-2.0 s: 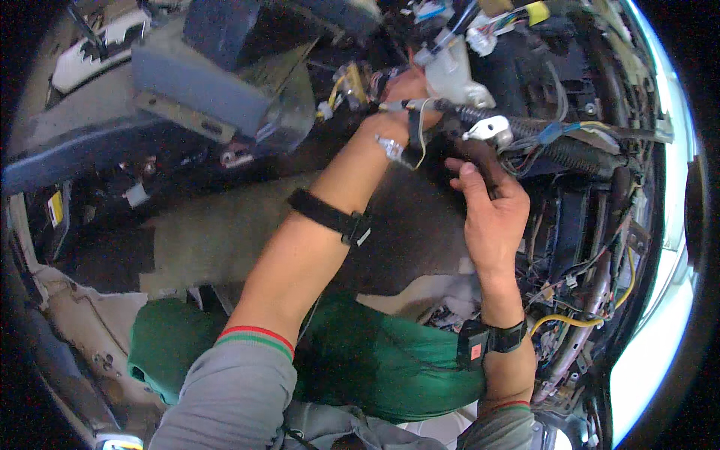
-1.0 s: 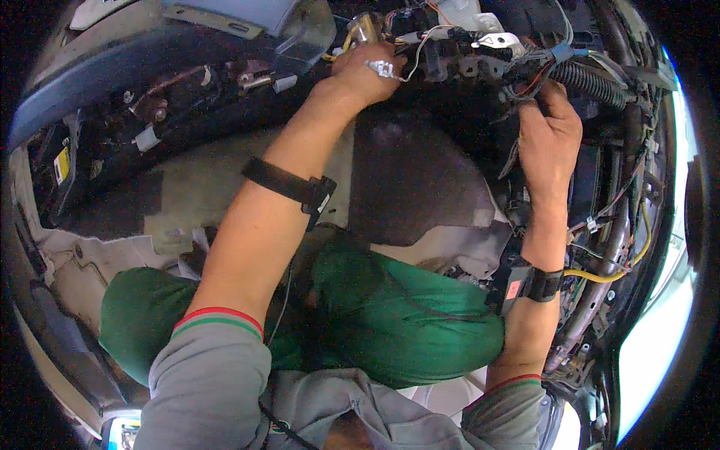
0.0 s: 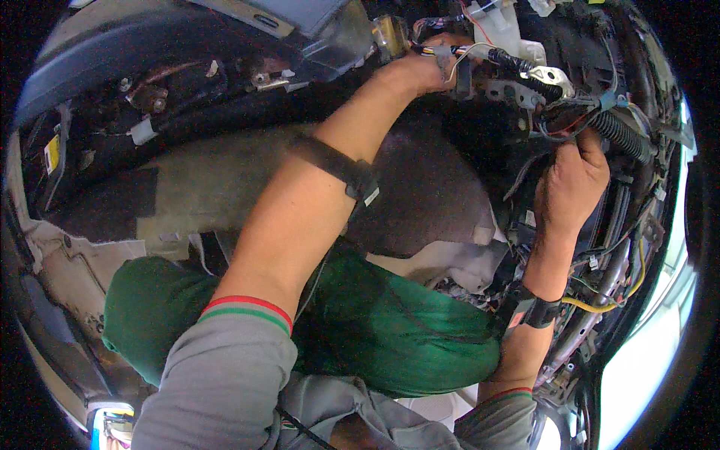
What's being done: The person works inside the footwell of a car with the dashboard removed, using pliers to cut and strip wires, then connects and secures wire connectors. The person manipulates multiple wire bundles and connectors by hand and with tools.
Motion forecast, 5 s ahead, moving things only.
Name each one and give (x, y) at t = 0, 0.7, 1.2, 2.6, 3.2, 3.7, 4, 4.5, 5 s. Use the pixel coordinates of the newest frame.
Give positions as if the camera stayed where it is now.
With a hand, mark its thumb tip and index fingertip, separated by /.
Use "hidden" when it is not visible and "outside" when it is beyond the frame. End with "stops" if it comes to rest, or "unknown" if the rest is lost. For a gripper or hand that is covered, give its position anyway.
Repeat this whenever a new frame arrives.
black taped wiring harness with connectors: (504, 61) (497, 75) (500, 72) (510, 76) (514, 81) (516, 80) (515, 77) (513, 76) (522, 82)
left hand: (471, 66)/(477, 57) (479, 63)/(481, 59) (467, 70)/(475, 53) (477, 66)/(478, 44) (480, 68)/(481, 44) (478, 66)/(481, 41) (479, 63)/(487, 36) (478, 69)/(480, 41) (478, 63)/(487, 38)
right hand: (560, 130)/(556, 109) (538, 75)/(538, 48) (539, 80)/(539, 57) (538, 82)/(543, 60) (539, 76)/(544, 51) (548, 66)/(548, 51) (537, 39)/(541, 20) (532, 53)/(537, 38) (545, 65)/(552, 53)

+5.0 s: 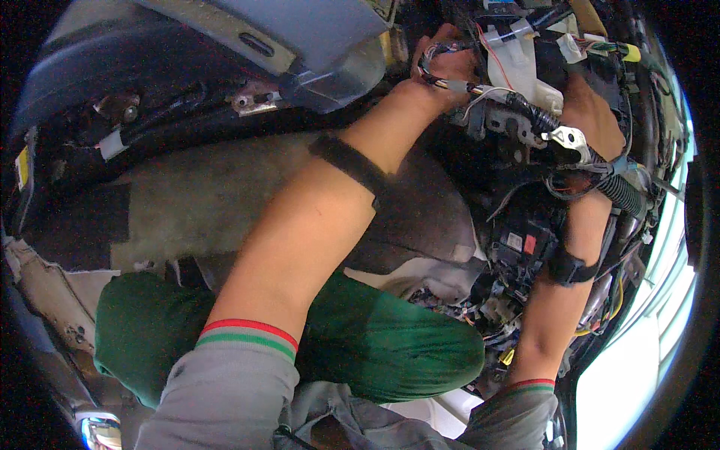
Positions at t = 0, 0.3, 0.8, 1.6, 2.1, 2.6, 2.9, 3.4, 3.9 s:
black taped wiring harness with connectors: (515, 101) (511, 98) (488, 85) (494, 89) (503, 91) (497, 90) (496, 90) (495, 95) (490, 95)
left hand: (472, 78)/(484, 53) (473, 81)/(487, 50) (466, 82)/(469, 52) (448, 73)/(465, 59) (473, 75)/(479, 67) (474, 79)/(478, 69) (473, 74)/(478, 66) (466, 82)/(479, 65) (476, 80)/(491, 60)
right hand: (545, 91)/(554, 79) (545, 80)/(554, 70) (540, 69)/(549, 63) (578, 45)/(579, 48) (564, 45)/(576, 45) (580, 49)/(587, 54) (583, 51)/(575, 53) (582, 57)/(580, 62) (580, 55)/(577, 63)

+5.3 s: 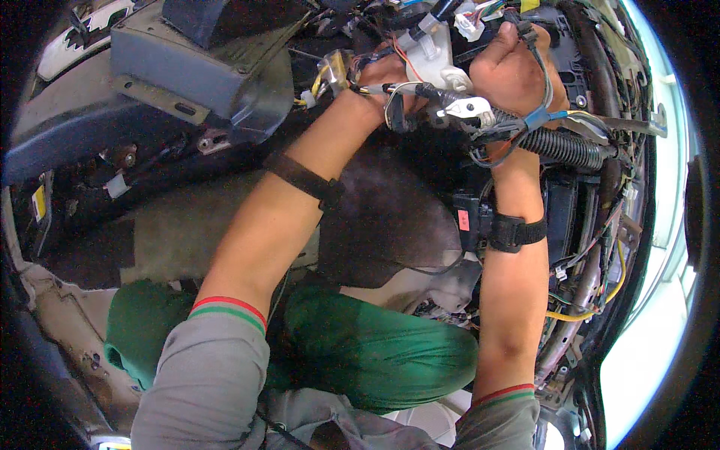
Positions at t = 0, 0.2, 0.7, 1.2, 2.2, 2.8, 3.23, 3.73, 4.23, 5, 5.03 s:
black taped wiring harness with connectors: (428, 92) (426, 91) (430, 91) (431, 89) (436, 88) (435, 86) (437, 86) (439, 86) (438, 87) (455, 97) (456, 97)
left hand: (428, 91)/(441, 75) (424, 90)/(434, 71) (429, 92)/(439, 73) (423, 89)/(433, 70) (428, 85)/(437, 66) (436, 82)/(446, 63) (440, 84)/(450, 65) (438, 83)/(448, 64) (437, 83)/(445, 63) (437, 79)/(439, 58) (438, 79)/(441, 58)
right hand: (496, 23)/(496, 42) (505, 25)/(509, 41) (516, 27)/(531, 23) (519, 20)/(536, 17) (520, 22)/(534, 25) (522, 25)/(539, 24) (523, 28)/(547, 24) (525, 29)/(549, 30) (525, 30)/(538, 30) (512, 27)/(523, 38) (514, 28)/(526, 39)

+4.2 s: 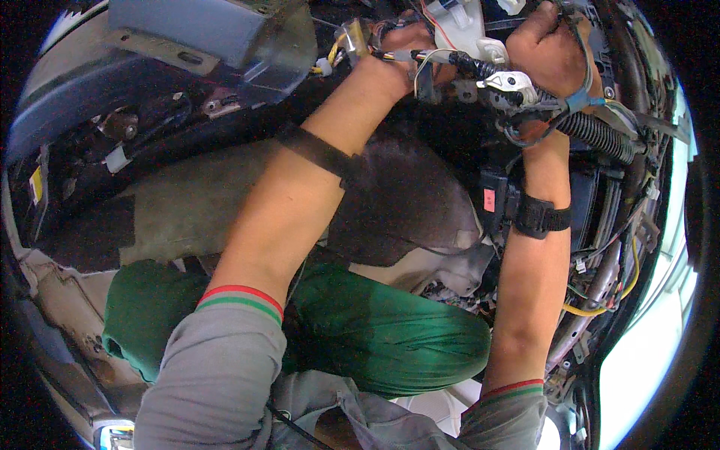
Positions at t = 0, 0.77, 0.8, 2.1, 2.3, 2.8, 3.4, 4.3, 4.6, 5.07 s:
black taped wiring harness with connectors: (461, 62) (477, 74) (478, 74) (482, 77) (481, 78) (471, 62) (474, 58) (452, 52) (448, 60) (437, 66)
left hand: (460, 58)/(469, 38) (459, 54)/(462, 33) (460, 54)/(463, 33) (465, 49)/(467, 27) (466, 61)/(464, 38) (447, 50)/(444, 32) (418, 54)/(424, 60) (401, 61)/(407, 61) (408, 68)/(410, 80) (411, 59)/(398, 64)
right hand: (557, 12)/(569, 14) (542, 8)/(552, 20) (545, 9)/(554, 21) (547, 10)/(556, 21) (546, 10)/(557, 19) (547, 7)/(550, 18) (516, 35)/(532, 34) (520, 117)/(523, 113) (486, 117)/(497, 105) (479, 104)/(490, 96)

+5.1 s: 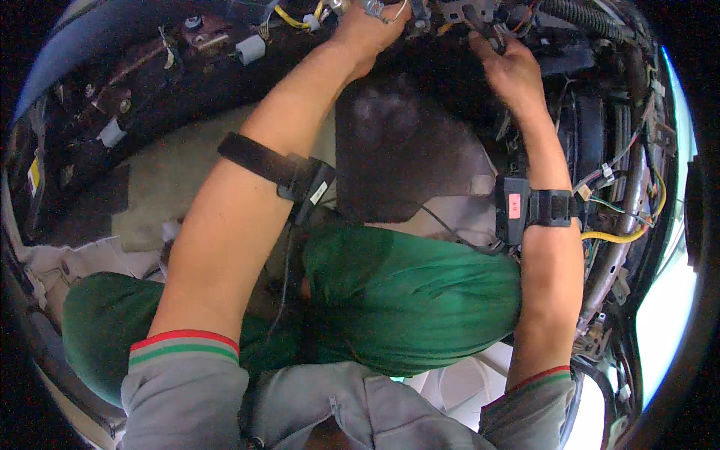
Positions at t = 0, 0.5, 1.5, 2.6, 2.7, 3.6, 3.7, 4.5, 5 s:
black taped wiring harness with connectors: (425, 7) hidden hidden hidden hidden (422, 1) (411, 2) (358, 20) (341, 9)
left hand: (399, 2)/(387, 11) outside (364, 22)/(370, 9) (375, 34)/(359, 18) (380, 38)/(361, 23) (383, 56)/(378, 52) (379, 56)/(373, 53) (355, 50)/(350, 40) (345, 49)/(344, 42)
right hand: (473, 36)/(482, 32) (475, 34)/(477, 32) (477, 30)/(477, 34) (473, 37)/(475, 47) (476, 41)/(480, 55) (490, 74)/(491, 48) (493, 77)/(494, 42) (424, 30)/(418, 29) (427, 20)/(414, 16)

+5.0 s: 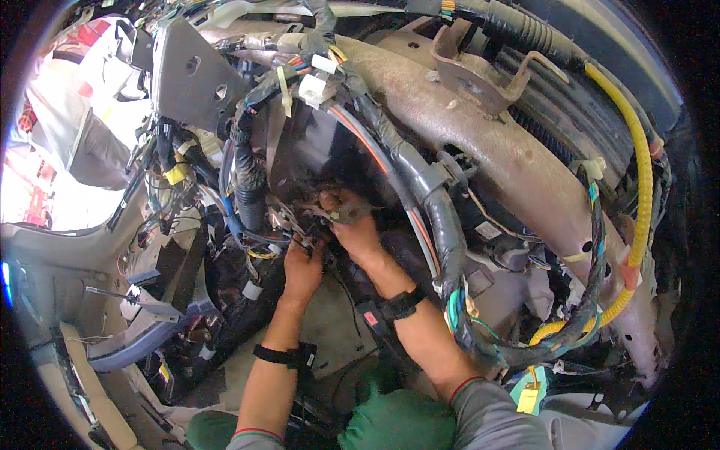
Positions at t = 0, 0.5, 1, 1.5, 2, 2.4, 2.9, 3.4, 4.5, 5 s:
black taped wiring harness with connectors: (281, 231) (279, 233) (273, 234) (275, 236) (273, 235) (273, 237) (278, 232) (283, 230) (292, 219) (290, 218)
left hand: (317, 242)/(316, 233) (319, 246)/(317, 233) (318, 247)/(319, 238) (318, 247)/(314, 234) (320, 248)/(319, 234) (322, 249)/(322, 239) (326, 249)/(323, 242) (326, 250)/(327, 243) (328, 248)/(324, 231) (324, 248)/(323, 239)
right hand: (323, 199)/(320, 197) (325, 192)/(331, 189) (329, 188)/(329, 186) (325, 187)/(326, 185) (321, 198)/(322, 189) (315, 196)/(321, 183) (329, 189)/(338, 184) (327, 192)/(327, 185) (334, 220)/(334, 207) (332, 242)/(329, 226)

